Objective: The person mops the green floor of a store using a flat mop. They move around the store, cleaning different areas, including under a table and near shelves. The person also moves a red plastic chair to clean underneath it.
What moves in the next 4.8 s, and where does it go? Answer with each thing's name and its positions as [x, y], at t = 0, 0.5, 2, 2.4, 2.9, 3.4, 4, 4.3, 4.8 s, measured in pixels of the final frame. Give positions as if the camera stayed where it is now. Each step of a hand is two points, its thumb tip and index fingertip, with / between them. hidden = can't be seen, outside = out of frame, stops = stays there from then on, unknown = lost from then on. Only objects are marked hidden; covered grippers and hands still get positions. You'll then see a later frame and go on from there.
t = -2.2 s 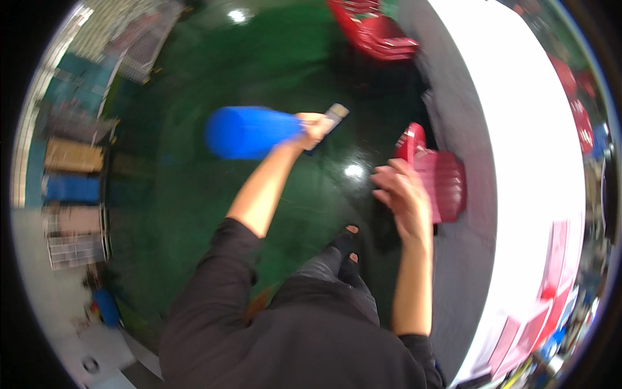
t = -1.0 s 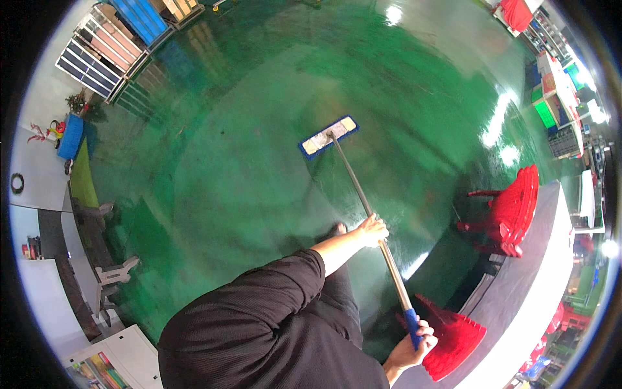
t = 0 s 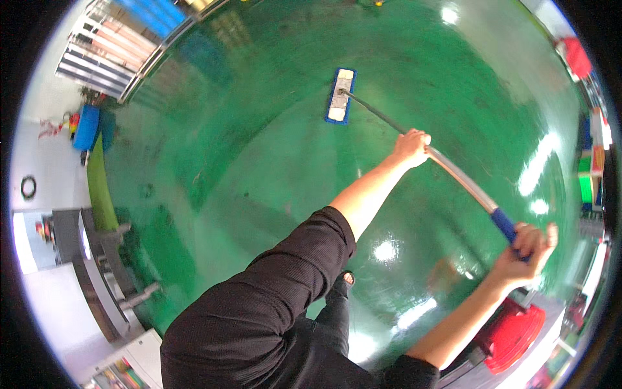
flat mop with metal pole and blue grip: [400, 131] [232, 183] [259, 316] [203, 337] [344, 381] outside [220, 379] outside outside
left hand: [426, 155]/[424, 148] [274, 178]/[269, 177] [303, 315]/[297, 312] [220, 320]/[212, 312] [376, 374]/[380, 367] outside [238, 366]/[224, 356] outside/[270, 387] outside
right hand: [545, 241]/[550, 221] [343, 106]/[341, 83] outside/[417, 373] [227, 357]/[227, 351] outside unknown

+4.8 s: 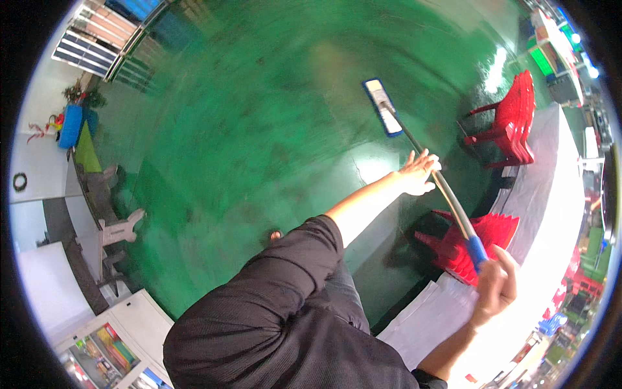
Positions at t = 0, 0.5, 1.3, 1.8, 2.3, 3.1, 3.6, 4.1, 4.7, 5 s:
flat mop with metal pole and blue grip: [426, 160] [371, 256] [270, 298] [452, 306] [408, 339] [280, 372] [369, 388] outside outside [309, 378]
left hand: [432, 191]/[442, 172] [409, 275]/[404, 264] [294, 292]/[290, 273] [451, 305]/[465, 295] [415, 337]/[418, 332] [284, 345]/[287, 338] [365, 370]/[378, 369] outside [318, 386]/[323, 386] [303, 352]/[313, 354]
right hand: [499, 272]/[501, 256] [535, 372]/[560, 346] [370, 332]/[367, 323] outside/[488, 387] outside outside outside outside outside outside

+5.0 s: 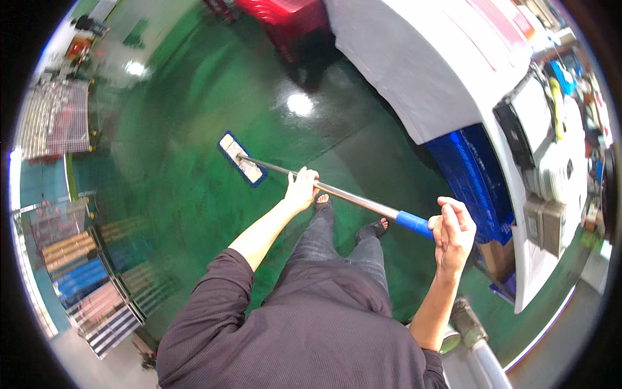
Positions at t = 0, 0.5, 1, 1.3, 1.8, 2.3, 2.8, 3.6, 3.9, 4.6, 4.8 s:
flat mop with metal pole and blue grip: [306, 180] [461, 216] [450, 234] [461, 246] [493, 276] [387, 274] [296, 304] [453, 259] [382, 301] [306, 382] [296, 377]
left hand: [319, 190]/[319, 176] [448, 231]/[464, 217] [439, 250]/[448, 243] [445, 251]/[455, 247] [487, 292]/[490, 288] [401, 272]/[400, 268] [316, 281]/[310, 274] [483, 261]/[480, 253] [415, 291]/[406, 289] [313, 355]/[309, 357] [302, 349]/[298, 351]
right hand: [450, 211]/[445, 203] [516, 344]/[519, 336] [476, 380]/[480, 372] [475, 385]/[477, 384] outside/[525, 385] [520, 321]/[520, 311] [405, 330]/[402, 325] [572, 322]/[578, 312] [551, 315]/[556, 304] outside outside

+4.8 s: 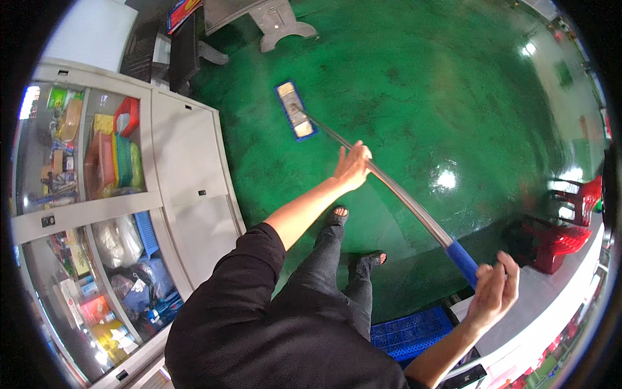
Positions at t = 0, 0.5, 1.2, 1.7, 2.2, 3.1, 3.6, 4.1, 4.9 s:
flat mop with metal pole and blue grip: [356, 153] [441, 143] [302, 223] [444, 279] [377, 321] [361, 385] [370, 388] [321, 384] outside
left hand: [367, 164]/[368, 156] [447, 164]/[446, 156] [321, 217]/[317, 211] [459, 301]/[460, 294] [403, 335]/[401, 327] [367, 377]/[371, 376] [367, 385]/[372, 386] [316, 357]/[323, 359] [344, 370]/[352, 374]
right hand: [500, 266]/[499, 254] [545, 294]/[553, 279] [461, 258]/[454, 247] unknown

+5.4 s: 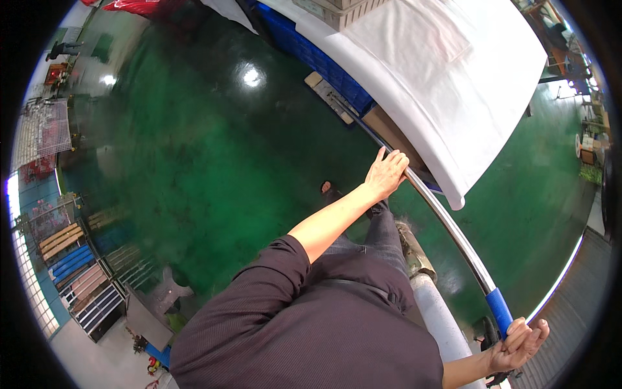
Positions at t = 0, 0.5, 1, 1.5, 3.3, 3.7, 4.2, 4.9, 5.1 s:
flat mop with metal pole and blue grip: [394, 158] [327, 173] [387, 169] [383, 185] [369, 155] [422, 179] [470, 210] [496, 278] [491, 264]
left hand: [403, 176]/[406, 163] [341, 180]/[337, 170] [379, 167]/[373, 149] [397, 162]/[388, 161] [382, 145]/[374, 146] [433, 181]/[417, 182] [477, 220]/[462, 217] [526, 297]/[518, 293] [531, 292]/[526, 290]
right hand: [537, 331]/[545, 313] [530, 227]/[522, 209] [551, 221]/[552, 206] unknown

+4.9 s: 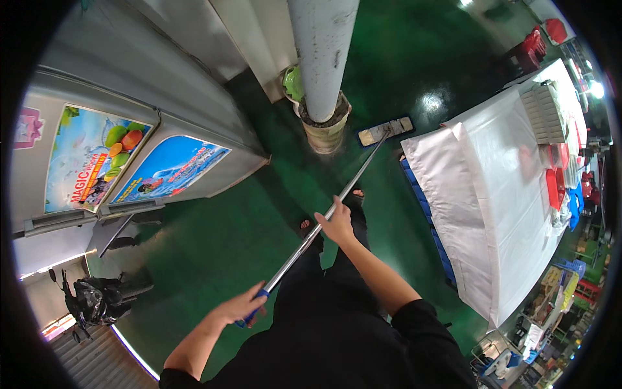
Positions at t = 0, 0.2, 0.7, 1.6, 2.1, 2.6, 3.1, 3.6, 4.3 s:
flat mop with metal pole and blue grip: [330, 211] [331, 217] [358, 192] [353, 193] [394, 160] [338, 179] [401, 165] [356, 200] [414, 241]
left hand: [268, 298]/[265, 283] [268, 313]/[264, 306] [299, 268]/[289, 266] [274, 295]/[270, 307] [353, 212]/[344, 221] [246, 247]/[229, 254] [366, 231]/[356, 241] [333, 300]/[331, 312] [411, 246]/[428, 237]
right hand: [315, 216]/[331, 200] [312, 230]/[330, 226] [342, 201]/[350, 201] [317, 223]/[326, 224] [383, 166]/[390, 167] [313, 185]/[323, 190] [388, 168]/[391, 171] [342, 202]/[356, 199] [458, 342]/[449, 335]

